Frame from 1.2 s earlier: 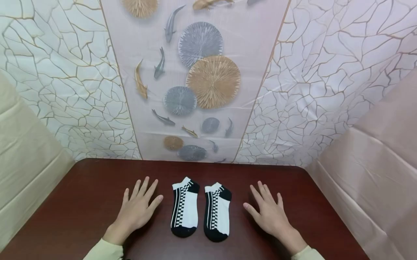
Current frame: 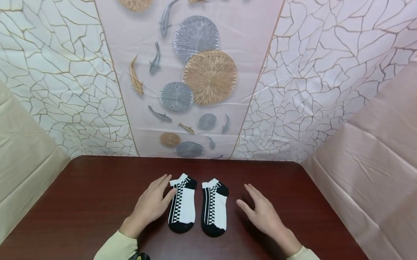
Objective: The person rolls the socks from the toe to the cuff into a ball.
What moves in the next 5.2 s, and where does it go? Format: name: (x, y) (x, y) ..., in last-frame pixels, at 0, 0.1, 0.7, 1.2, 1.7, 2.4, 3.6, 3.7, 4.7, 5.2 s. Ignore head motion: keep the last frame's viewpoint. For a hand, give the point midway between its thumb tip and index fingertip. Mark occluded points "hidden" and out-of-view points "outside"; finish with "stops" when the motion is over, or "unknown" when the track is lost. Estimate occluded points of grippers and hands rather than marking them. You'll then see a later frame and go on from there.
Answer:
left hand: (178, 181) (180, 180) (189, 181) (194, 181) (201, 181) (208, 181) (212, 180) (212, 181) (213, 184) (212, 185)
right hand: (245, 191) (245, 192) (239, 193) (237, 196) (233, 199) (230, 204) (226, 215) stops

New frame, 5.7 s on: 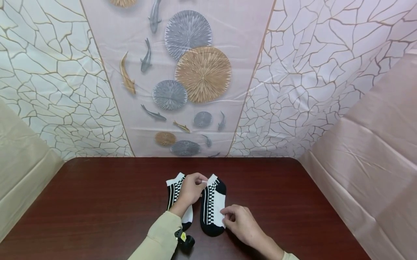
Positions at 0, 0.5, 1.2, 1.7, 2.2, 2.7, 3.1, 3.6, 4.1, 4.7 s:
black and white checkered ankle sock: (213, 205) (212, 202) (208, 202) (200, 203) (193, 201) (187, 201) (182, 201) (179, 202) stops
left hand: (211, 180) (210, 177) (205, 175) (197, 174) (191, 173) (186, 172) (183, 173) (183, 173) (184, 176) (183, 177)
right hand: (226, 214) (226, 211) (220, 211) (212, 210) (205, 210) (196, 211) (192, 213) (187, 213) (187, 217) (187, 217)

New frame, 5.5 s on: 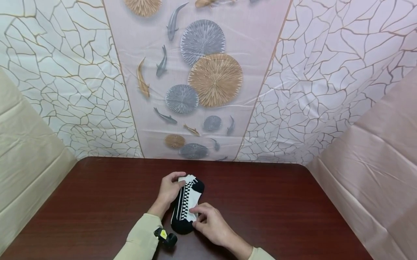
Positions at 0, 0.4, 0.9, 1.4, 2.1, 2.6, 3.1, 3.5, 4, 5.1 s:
left hand: (190, 176) (189, 177) (185, 188) (192, 202) (192, 228) (192, 228) (193, 225) (193, 224) (194, 225) (194, 221)
right hand: (195, 216) (195, 217) (196, 219) (197, 226) (197, 228) (197, 228) (197, 229) (197, 227) stops

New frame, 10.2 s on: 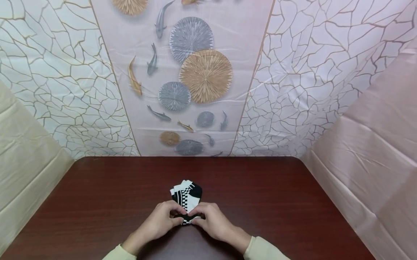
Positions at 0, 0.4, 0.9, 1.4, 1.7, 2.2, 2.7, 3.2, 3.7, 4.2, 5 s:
right hand: (194, 218) (194, 215) (194, 216) (194, 214) (194, 213) (193, 214) (193, 213) (194, 209) stops

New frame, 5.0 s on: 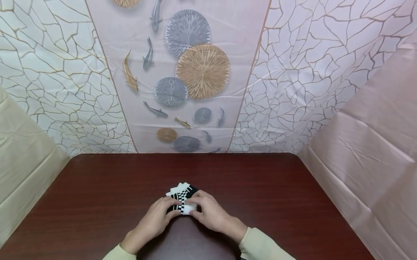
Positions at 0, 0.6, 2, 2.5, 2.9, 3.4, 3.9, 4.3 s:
black and white checkered ankle sock: (178, 199) (178, 200) (180, 206) stops

